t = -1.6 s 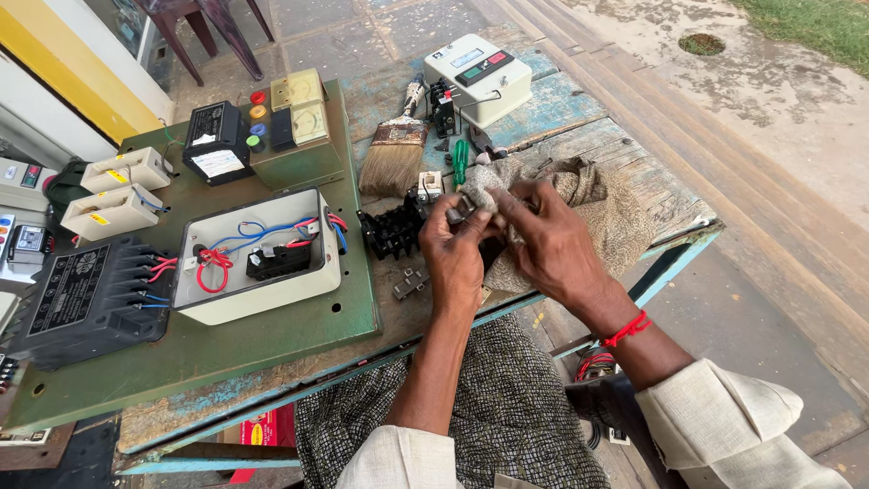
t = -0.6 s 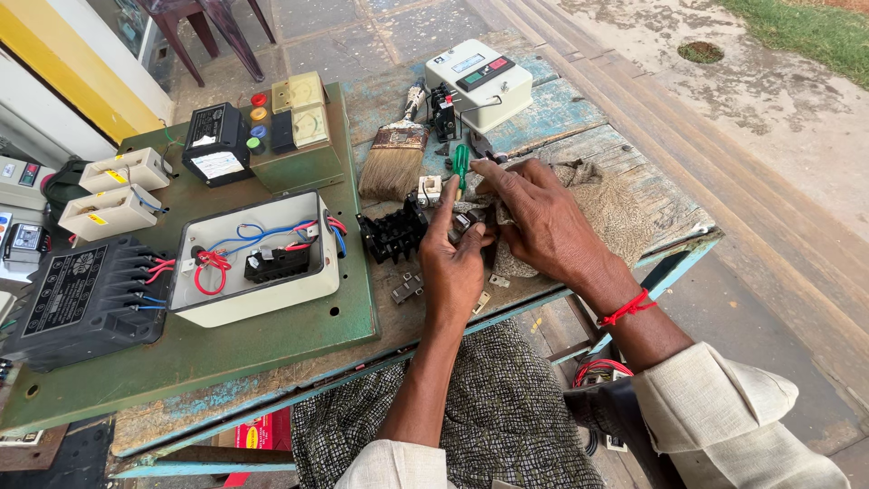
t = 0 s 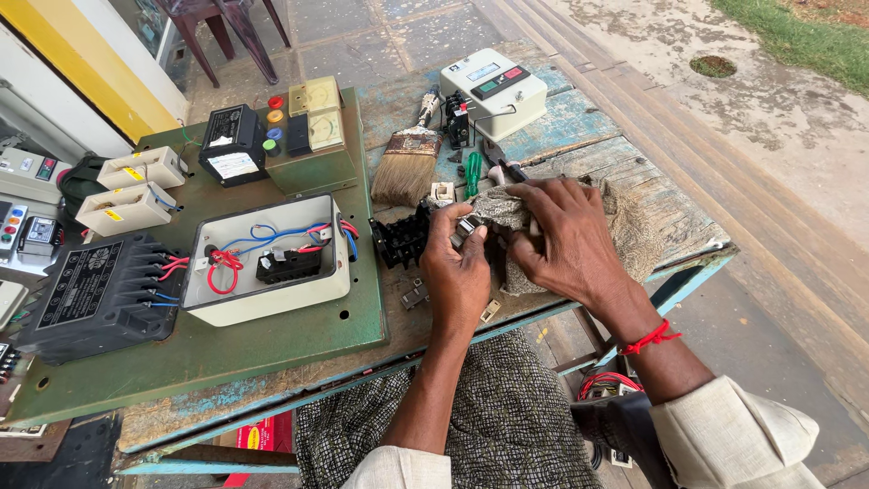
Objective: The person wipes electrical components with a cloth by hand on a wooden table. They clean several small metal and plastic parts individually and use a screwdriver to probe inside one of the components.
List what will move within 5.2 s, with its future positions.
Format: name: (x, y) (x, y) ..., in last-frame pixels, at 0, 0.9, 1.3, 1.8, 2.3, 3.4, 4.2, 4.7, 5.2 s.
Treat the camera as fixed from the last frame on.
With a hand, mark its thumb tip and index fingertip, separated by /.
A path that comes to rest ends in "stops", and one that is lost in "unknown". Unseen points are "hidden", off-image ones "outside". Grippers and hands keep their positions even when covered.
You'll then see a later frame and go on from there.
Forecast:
beige woven cleaning cloth: (618, 228) (611, 231) (600, 228) (578, 212) (612, 216) (611, 222) (598, 224) stops
small grey contact carrier with metal clips: (468, 225) (482, 230) (456, 222) (464, 228) (469, 223) (483, 238) (474, 250) (475, 246) (475, 243)
left hand: (482, 229)/(471, 209) (491, 232)/(484, 197) (471, 220)/(463, 197) (476, 231)/(468, 206) (483, 228)/(478, 202) (490, 247)/(466, 201) (490, 250)/(473, 244) (490, 254)/(462, 210) (475, 227)/(480, 223)
right hand: (521, 236)/(513, 185) (505, 214)/(514, 185) (483, 261)/(491, 224) (498, 303)/(495, 283) (522, 250)/(522, 197) (535, 211)/(525, 197) (498, 234)/(498, 222) (498, 235)/(487, 221) (494, 247)/(484, 213)

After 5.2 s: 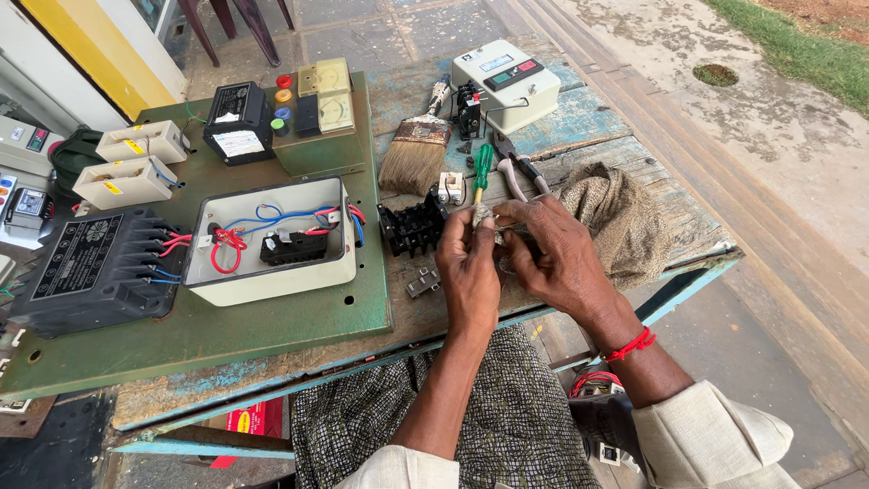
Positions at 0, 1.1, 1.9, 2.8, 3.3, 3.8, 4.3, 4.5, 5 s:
small grey contact carrier with metal clips: (487, 235) (489, 244) (487, 250) (483, 255) (483, 240) (492, 240) (488, 243) (498, 249) (495, 254)
left hand: (489, 219)/(493, 215) (481, 213)/(470, 217) (477, 216)/(465, 216) (483, 218)/(489, 228) (472, 219)/(488, 206) (493, 232)/(495, 204) (496, 232)/(481, 218) (496, 232)/(487, 239) (466, 218)/(456, 237)
right hand: (509, 240)/(501, 205) (511, 234)/(521, 208) (481, 278)/(499, 207) (484, 282)/(495, 214) (501, 242)/(510, 227) (506, 233)/(514, 223) (498, 259)/(491, 200) (482, 281)/(492, 208) (487, 286)/(497, 216)

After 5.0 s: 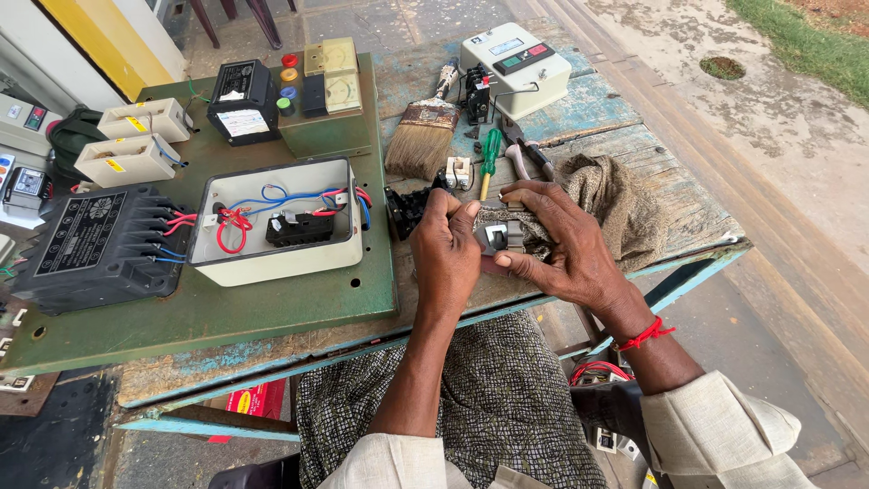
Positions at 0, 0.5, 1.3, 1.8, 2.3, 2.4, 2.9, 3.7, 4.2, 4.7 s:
small grey contact carrier with metal clips: (504, 236) (510, 237) (505, 237) (503, 237) (502, 231) (501, 228) (497, 221) (496, 222) (500, 218) (492, 209)
left hand: (474, 200)/(463, 220) (505, 209)/(518, 214) (489, 213)/(491, 218) (509, 221)/(508, 205) (523, 226)/(521, 216) (522, 225)/(518, 216) (512, 220)/(514, 209) (513, 220)/(510, 214) (521, 224)/(507, 210) (508, 229)/(500, 187)
right hand: (495, 269)/(507, 199) (493, 270)/(505, 198) (504, 262)/(518, 195) (506, 262)/(513, 198) (522, 229)/(528, 218) (523, 224)/(527, 216) (533, 213)/(543, 205) (521, 217)/(529, 212) (530, 212)/(533, 208) (527, 212)/(529, 200)

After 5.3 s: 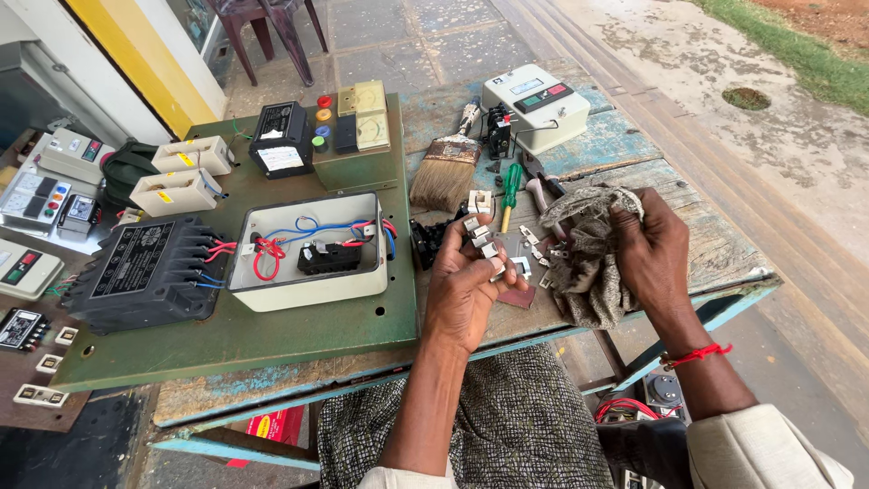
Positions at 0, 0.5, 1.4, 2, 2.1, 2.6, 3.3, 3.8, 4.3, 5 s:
beige woven cleaning cloth: (592, 255) (619, 244) (603, 257) (621, 252) (622, 254) (618, 257) (613, 256) stops
small grey contact carrier with metal clips: (483, 244) (495, 244) (481, 234) (471, 228) (469, 229) (497, 247) (492, 250) (489, 253) (493, 257) (501, 265)
left hand: (498, 263)/(488, 218) (497, 260)/(500, 208) (465, 217)/(507, 210) (493, 240)/(480, 210) (478, 241)/(471, 216) (511, 254)/(510, 221) (497, 272)/(500, 215) (494, 275)/(503, 225) (493, 274)/(504, 224) (490, 278)/(510, 231)
right hand: (613, 207)/(611, 209) (521, 256)/(526, 246) (547, 261)/(522, 244) (546, 256)/(530, 237) (566, 247)/(543, 234) (512, 266)/(517, 245) (522, 271)/(515, 256) (517, 280)/(511, 260) (526, 285)/(513, 272) (519, 274)/(524, 254)

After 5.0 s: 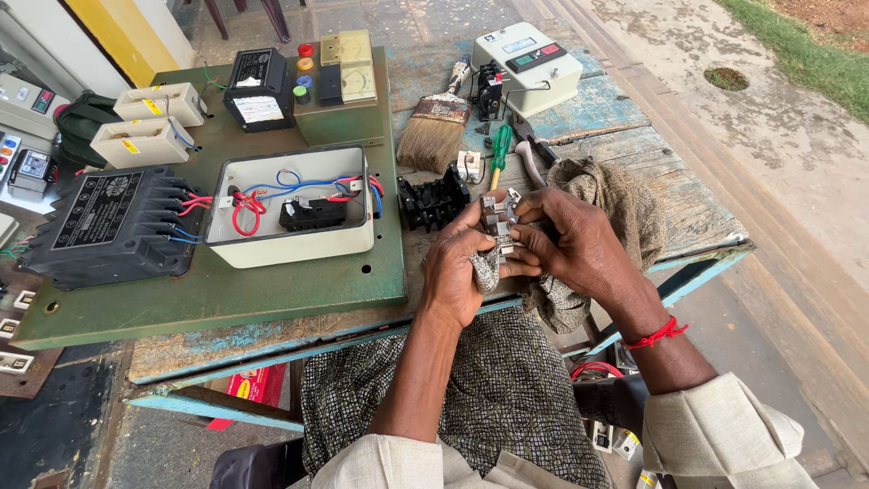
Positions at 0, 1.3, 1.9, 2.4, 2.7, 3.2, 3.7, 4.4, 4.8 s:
beige woven cleaning cloth: (607, 215) (609, 222) (613, 214) (612, 214) (612, 214) (612, 214) (597, 225) (606, 216) (585, 234)
small grey contact carrier with metal clips: (497, 227) (542, 226) (520, 226) (501, 222) (507, 220) (508, 222) (515, 229) (500, 225) (493, 218)
left hand: (486, 239)/(507, 193) (489, 216)/(488, 223) (526, 227)/(522, 207) (506, 219)/(516, 218) (510, 221)/(517, 227) (507, 220)/(512, 219) (518, 232)/(518, 226) (494, 218)/(501, 227) (473, 214)/(500, 207)
right hand: (515, 236)/(521, 216) (525, 251)/(528, 189) (511, 261)/(508, 190) (523, 230)/(524, 222) (531, 220)/(537, 214) (537, 222)/(537, 206) (544, 199)/(558, 206) (517, 229)/(525, 227) (543, 201)/(559, 209)

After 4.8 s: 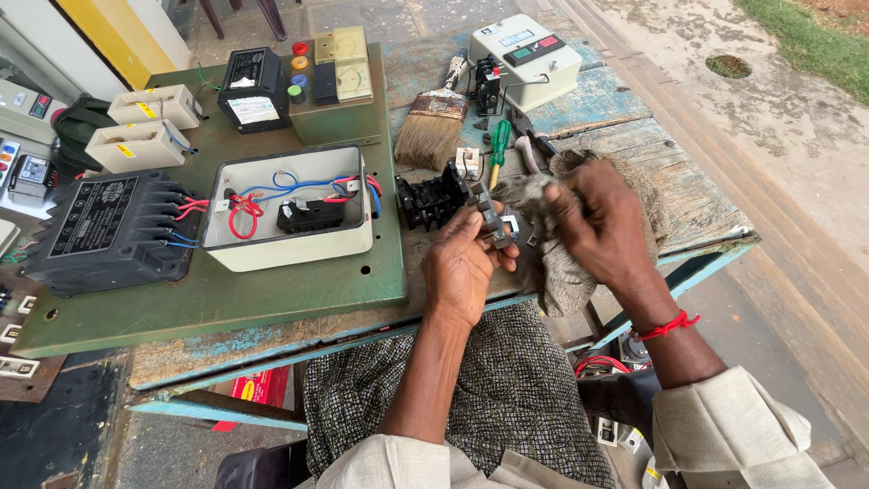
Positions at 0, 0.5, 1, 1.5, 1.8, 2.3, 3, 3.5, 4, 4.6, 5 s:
beige woven cleaning cloth: (584, 231) (618, 214) (617, 218) (621, 219) (609, 220) (597, 226) (612, 225) (615, 231) (598, 228) (594, 231) (607, 226)
small grey contact carrier with metal clips: (490, 217) (510, 219) (512, 220) (519, 223) (487, 208) (455, 195) (454, 209) (454, 215) (456, 194) (469, 205) hidden
left hand: (470, 213)/(497, 206) (499, 222)/(517, 211) (509, 225)/(528, 216) (520, 225)/(536, 216) (481, 211)/(499, 206) (437, 191)/(453, 184) (460, 198)/(455, 198) (466, 201)/(458, 197) (451, 196)/(464, 173) (457, 197)/(477, 180) (476, 201)/(494, 186)
right hand: (541, 199)/(557, 206) (518, 203)/(534, 206) (525, 194)/(537, 203) (534, 182)/(541, 194) (501, 221)/(516, 232) (484, 245)/(503, 250) (519, 205)/(533, 205) (535, 200)/(541, 205) (486, 235)/(499, 227) (483, 232)/(496, 228) (493, 212)/(507, 211)

